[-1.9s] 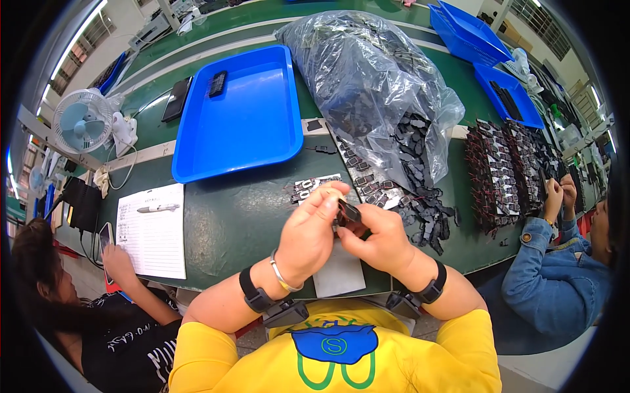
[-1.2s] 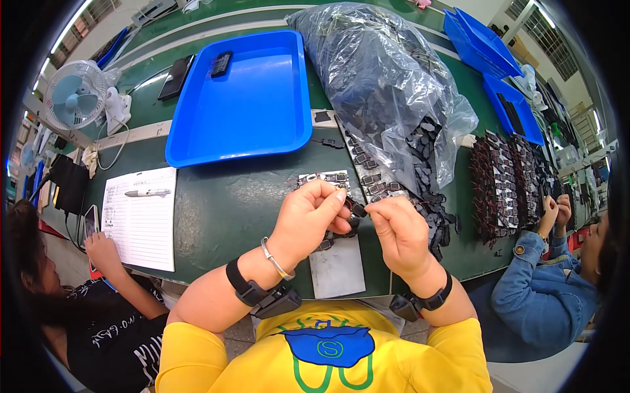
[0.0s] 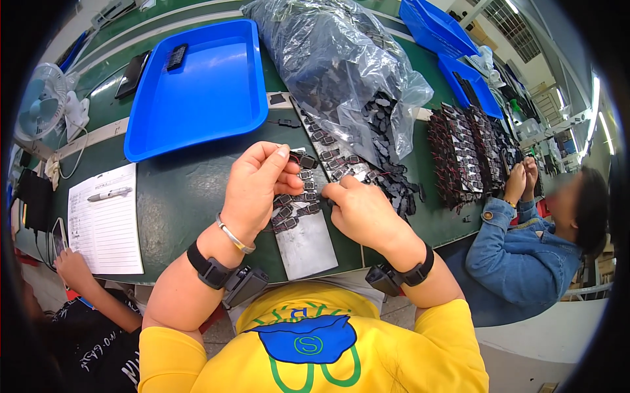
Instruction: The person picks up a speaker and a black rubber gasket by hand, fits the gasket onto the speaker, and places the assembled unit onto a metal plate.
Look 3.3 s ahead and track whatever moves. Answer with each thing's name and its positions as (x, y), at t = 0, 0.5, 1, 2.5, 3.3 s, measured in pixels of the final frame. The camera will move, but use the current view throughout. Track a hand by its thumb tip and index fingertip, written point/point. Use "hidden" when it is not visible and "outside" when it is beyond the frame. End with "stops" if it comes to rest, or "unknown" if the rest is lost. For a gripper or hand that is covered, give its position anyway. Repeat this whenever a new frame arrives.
small black speaker with wires: (305, 160) (307, 161) (307, 162) hidden (315, 174)
right hand: (338, 205)/(331, 193) (341, 209)/(338, 201) (341, 215)/(339, 201) (352, 242)/(357, 228) (366, 243)/(367, 237)

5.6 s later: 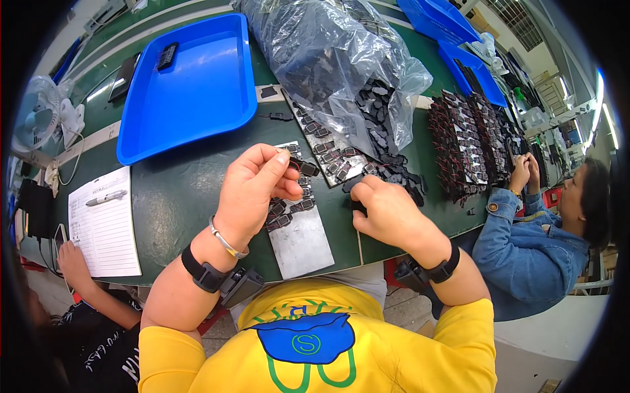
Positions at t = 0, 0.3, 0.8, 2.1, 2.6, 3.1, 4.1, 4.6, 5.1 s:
small black speaker with wires: (306, 168) (310, 173) (307, 175) (314, 183) (317, 186) (320, 188) (313, 192) stops
black rubber gasket: (357, 206) (356, 196) (318, 179) (319, 183) (321, 186) (323, 188) (314, 189) stops
left hand: (283, 152)/(287, 163) (288, 157)/(293, 165) (292, 164)/(296, 172) (303, 178)/(312, 181) (307, 186)/(315, 184) (308, 192)/(314, 189) (308, 204)/(305, 191) (305, 201)/(301, 188) (306, 201)/(307, 185)
right hand: (362, 210)/(359, 197) (360, 206)/(361, 192) (325, 187)/(325, 168) (327, 191)/(327, 173) (329, 194)/(329, 175) unknown

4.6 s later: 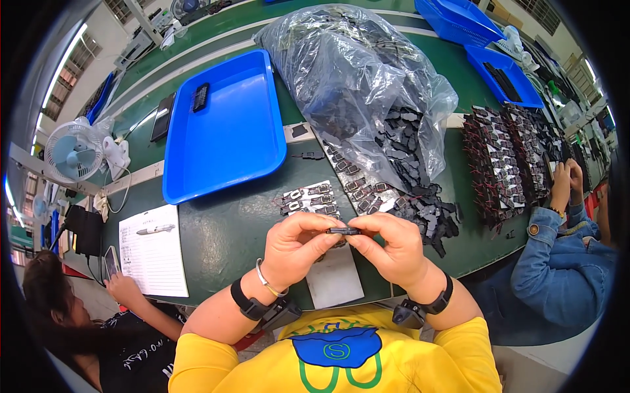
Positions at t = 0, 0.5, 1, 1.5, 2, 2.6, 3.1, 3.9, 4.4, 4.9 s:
small black speaker with wires: (343, 232) (342, 234) (339, 237) (338, 240) (337, 245) (341, 232) (340, 233) (342, 226) (342, 229) (341, 238)
black rubber gasket: (345, 230) (344, 233) (341, 236) (340, 239) (338, 244) (344, 231) (342, 232) (343, 225) (344, 229) (344, 238)
left hand: (333, 241)/(328, 230) (333, 242)/(333, 227) (333, 245)/(331, 232) (333, 248)/(333, 235) (336, 250)/(335, 240) (332, 239)/(338, 222) (334, 242)/(338, 227) (324, 222)/(330, 216) (324, 222)/(331, 217) (333, 241)/(337, 231)
right hand: (353, 240)/(355, 225) (350, 244)/(355, 233) (348, 243)/(354, 236) (344, 249)/(350, 239) (346, 251)/(350, 242) (348, 240)/(352, 232) (350, 238)/(351, 227) (349, 232)/(355, 224) (346, 237)/(352, 230) (345, 244)/(349, 236)

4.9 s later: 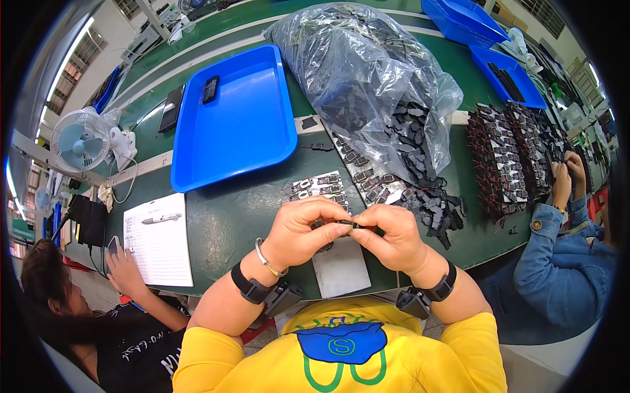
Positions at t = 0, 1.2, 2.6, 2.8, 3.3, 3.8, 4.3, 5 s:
small black speaker with wires: (351, 225) (371, 221) (363, 224) (367, 229) (371, 234) (374, 229) (377, 227) (352, 216)
black rubber gasket: (354, 225) (372, 221) (363, 223) (368, 228) (371, 233) (376, 228) (378, 227) (354, 215)
left hand: (343, 227)/(347, 217) (328, 218)/(327, 210) (324, 216)/(324, 210) (325, 222)/(322, 216) (324, 227)/(321, 222) (328, 223)/(325, 219) (326, 221)/(322, 219) (341, 225)/(342, 209)
right hand: (355, 231)/(359, 223) (346, 227)/(348, 222) (338, 225)/(340, 216) (336, 233)/(343, 225) (338, 238)/(347, 231) (343, 236)/(350, 226) (338, 235)/(344, 228) (356, 225)/(358, 211)

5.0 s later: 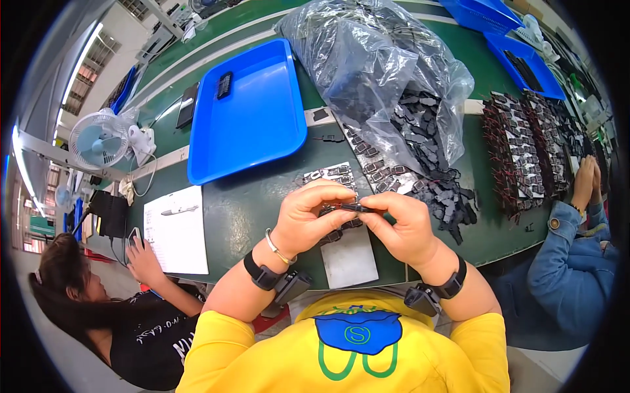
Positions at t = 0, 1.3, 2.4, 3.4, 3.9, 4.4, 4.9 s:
small black speaker with wires: (355, 208) (216, 93) hidden (220, 98) stops
black rubber gasket: (357, 207) (217, 93) hidden (220, 98) stops
small black speaker with wires: hidden (351, 223) (351, 223) (357, 219) (358, 206) stops
left hand: (348, 216)/(349, 201) (217, 101)/(215, 97) (246, 111)/(247, 114) (335, 189)/(332, 181) (351, 211)/(356, 194) (346, 204)/(347, 196) (352, 199)/(356, 194)
right hand: (364, 217)/(365, 203) (363, 221)/(365, 215) (380, 201)/(382, 195) (368, 223)/(366, 211) (361, 217)/(364, 199) (360, 215)/(363, 196) (360, 212)/(364, 200)

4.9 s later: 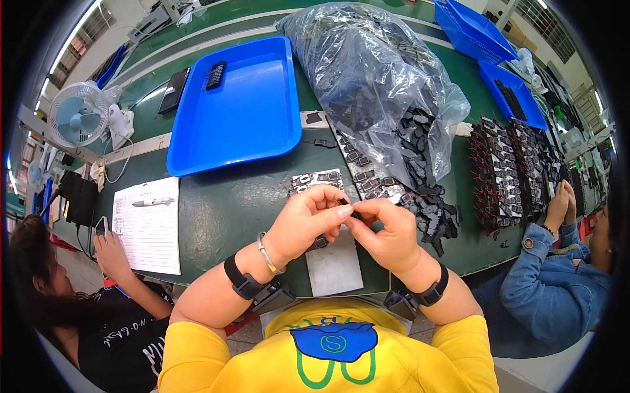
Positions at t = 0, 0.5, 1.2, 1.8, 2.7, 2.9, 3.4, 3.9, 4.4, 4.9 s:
left hand: (343, 207)/(346, 202) (344, 210)/(346, 209) (340, 212)/(343, 209) (340, 214)/(343, 196) (339, 217)/(345, 209) (337, 216)/(344, 208) (334, 219)/(342, 211) (334, 221)/(343, 214) (336, 218)/(339, 210) (329, 203)/(330, 200)

